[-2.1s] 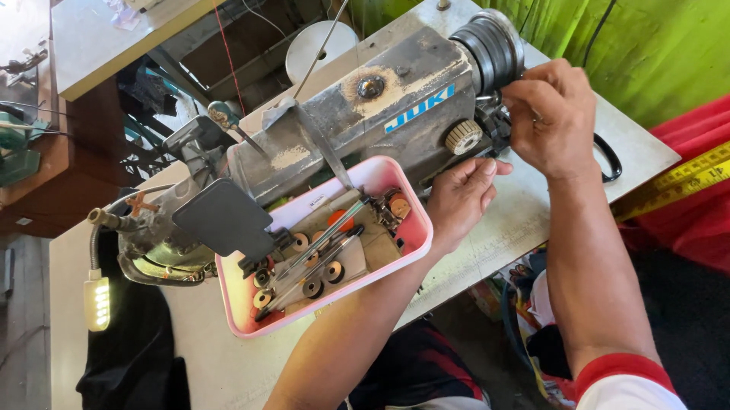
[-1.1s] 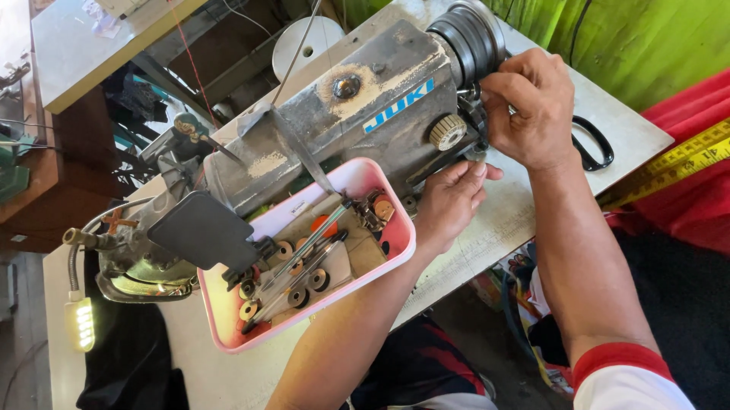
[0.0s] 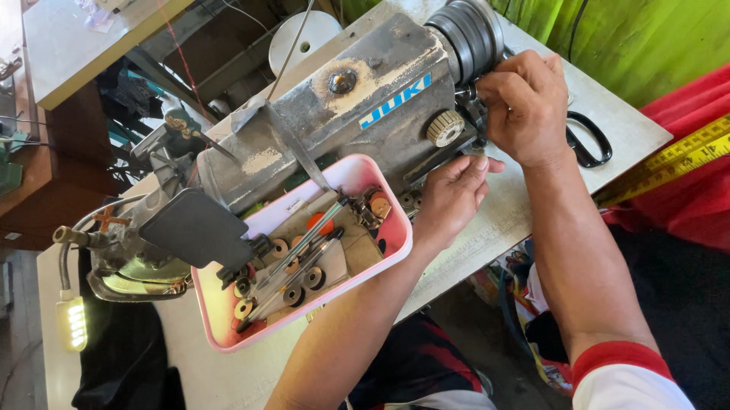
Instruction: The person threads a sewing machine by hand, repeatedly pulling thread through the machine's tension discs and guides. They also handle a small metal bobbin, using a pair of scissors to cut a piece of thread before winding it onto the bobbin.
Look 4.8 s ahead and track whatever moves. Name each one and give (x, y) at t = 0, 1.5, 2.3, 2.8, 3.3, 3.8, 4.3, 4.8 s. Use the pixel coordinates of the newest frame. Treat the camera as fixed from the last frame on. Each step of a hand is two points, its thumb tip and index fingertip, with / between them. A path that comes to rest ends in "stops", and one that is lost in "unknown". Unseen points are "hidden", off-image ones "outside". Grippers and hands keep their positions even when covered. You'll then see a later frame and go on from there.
metal bobbin wound with black thread: (472, 91) (472, 91) (712, 173) (601, 240) (586, 235) (429, 310) (276, 384) outside
left hand: (484, 157)/(503, 170) (481, 156)/(499, 164) (418, 307)/(419, 290) (476, 321)/(495, 327) (323, 367)/(346, 368) outside outside outside
right hand: (505, 81)/(481, 88) (501, 78)/(483, 87) outside/(702, 154) (620, 207)/(587, 213) (626, 194)/(573, 210) (502, 363)/(555, 387) (459, 393)/(433, 356) (431, 262)/(419, 250)

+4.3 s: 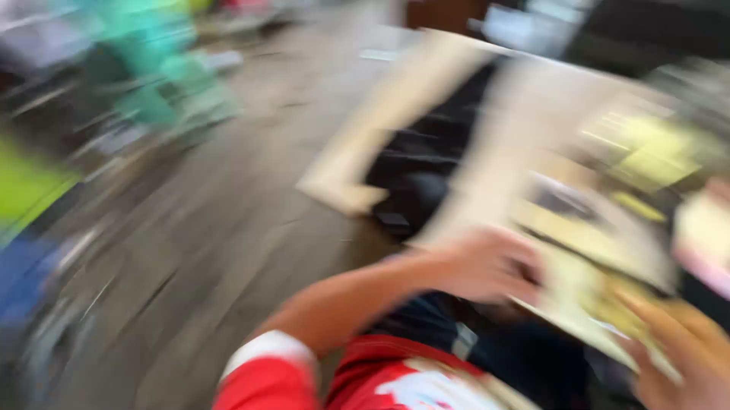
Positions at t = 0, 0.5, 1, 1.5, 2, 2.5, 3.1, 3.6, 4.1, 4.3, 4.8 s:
metal bobbin wound with black thread: (542, 206) (395, 196) (370, 202) (448, 206) (499, 211) (492, 209) (493, 210) (498, 211) (629, 152) (679, 115) (606, 121)
red-handled thread snips: (590, 191) (590, 191) (575, 208) (558, 226) (510, 219) (504, 234) (517, 229) (513, 232) (552, 227) (563, 219) (559, 222)
left hand: (540, 302)/(540, 295) (396, 200)/(403, 192) (371, 204)/(376, 198) (447, 203)/(456, 201) (496, 219)/(504, 203) (493, 215)/(494, 203) (493, 217)/(494, 204) (499, 220)/(497, 207) (632, 156)/(641, 147) (677, 120)/(687, 113) (597, 114)/(609, 121)
right hand: (595, 322)/(597, 281) (622, 214)/(616, 199) (610, 192)/(598, 170) (578, 240)/(568, 241) (532, 222)/(502, 242) (503, 243)/(496, 237) (514, 241)/(514, 235) (508, 238)/(504, 235) (544, 241)/(549, 221) (550, 228)/(556, 212) (548, 230)/(556, 215)

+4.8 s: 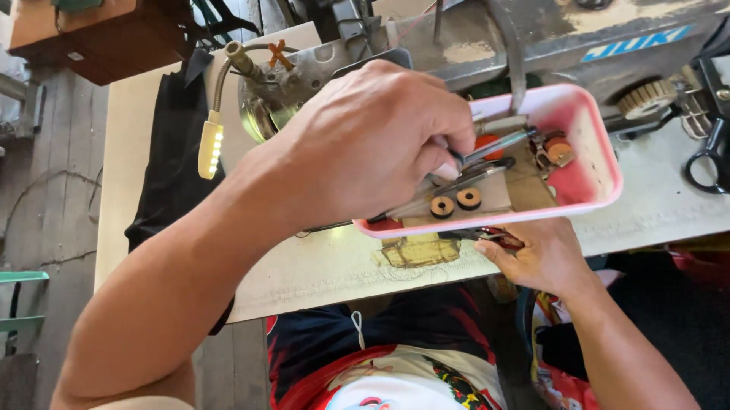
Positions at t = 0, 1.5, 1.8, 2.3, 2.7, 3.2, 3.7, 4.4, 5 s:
metal bobbin wound with black thread: (454, 158) (491, 191) stops
empty metal bobbin: hidden hidden hidden hidden hidden hidden hidden (572, 267) (567, 288)
left hand: (443, 152)/(457, 158) (451, 294)/(538, 279) (532, 285)/(524, 291) (588, 250)/(578, 254) (511, 193)/(501, 198) (553, 191)/(560, 180) (593, 237)/(600, 231) (574, 276)/(585, 258) (568, 299)/(578, 279)
right hand: (479, 242)/(486, 223) (529, 286)/(515, 292) (570, 315)/(553, 319) (692, 362)/(690, 370) unknown

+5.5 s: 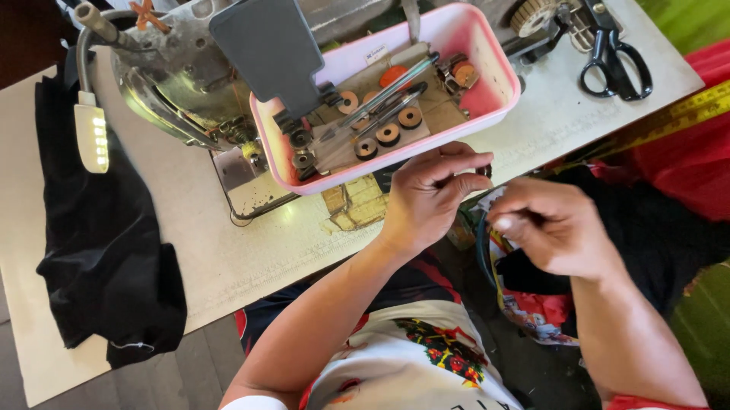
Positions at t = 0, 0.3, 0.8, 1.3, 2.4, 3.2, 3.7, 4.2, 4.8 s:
empty metal bobbin: (485, 171) (500, 202) (502, 206) (488, 198) (461, 235) (473, 237) (478, 227) (489, 196) (546, 120)
left hand: (488, 179)/(489, 160) (495, 206)/(501, 192) (501, 217)/(500, 194) (481, 204)/(483, 190) (470, 236)/(466, 217) (474, 245)/(478, 228) (481, 236)/(485, 219) (485, 204)/(490, 191) (539, 116)/(548, 113)
right hand: (496, 210)/(496, 220) (507, 168)/(498, 175) (510, 167)/(510, 173) (498, 167)/(494, 180) (490, 236)/(487, 250) (547, 227)/(517, 210) unknown

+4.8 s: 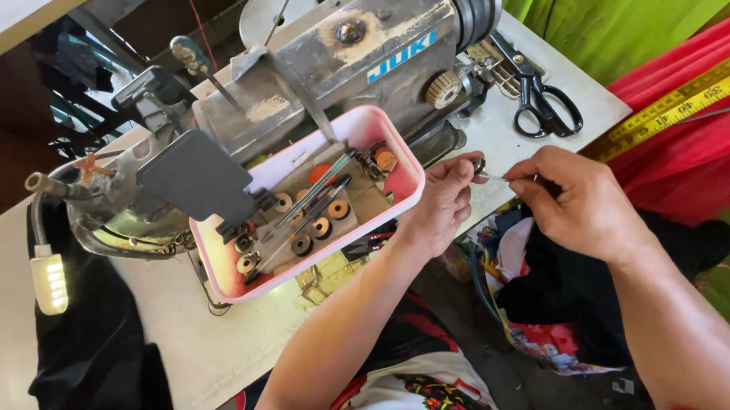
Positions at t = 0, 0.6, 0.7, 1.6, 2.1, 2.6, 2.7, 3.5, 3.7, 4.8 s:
empty metal bobbin: (479, 166) (480, 152) (487, 144) (476, 46) (474, 47) stops
thin metal rod tool: (497, 178) (499, 154) (505, 146) (464, 46) (465, 46) (461, 47) stops
left hand: (469, 165)/(481, 159) (471, 149)/(481, 143) (477, 142)/(485, 135) (468, 122)/(483, 132) (467, 138)/(479, 154) (460, 137)/(473, 148) (464, 137)/(474, 143) (463, 142)/(466, 144) stops
right hand: (517, 183)/(509, 180) (508, 153)/(504, 152) (505, 142)/(499, 141) (496, 31)/(485, 38) (500, 35)/(485, 38) (495, 31)/(480, 41) stops

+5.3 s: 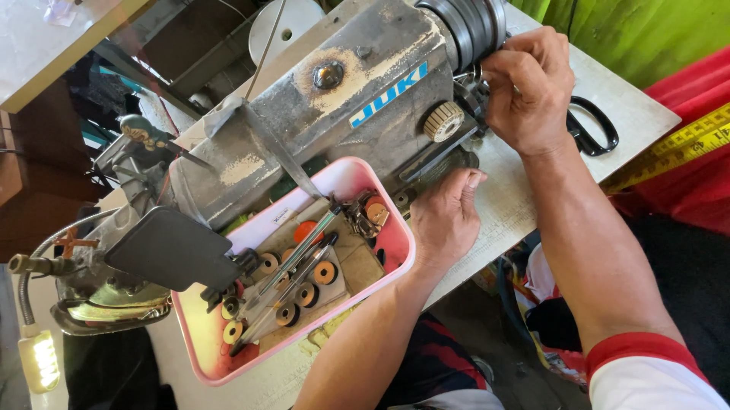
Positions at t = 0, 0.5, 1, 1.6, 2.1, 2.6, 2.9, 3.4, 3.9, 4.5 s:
left hand: (473, 176)/(483, 178) (472, 176)/(483, 178) (469, 176)/(479, 157) (471, 180)/(476, 152) (466, 187)/(479, 155) (463, 191)/(479, 155) (465, 189)/(478, 154) (468, 183)/(478, 156) stops

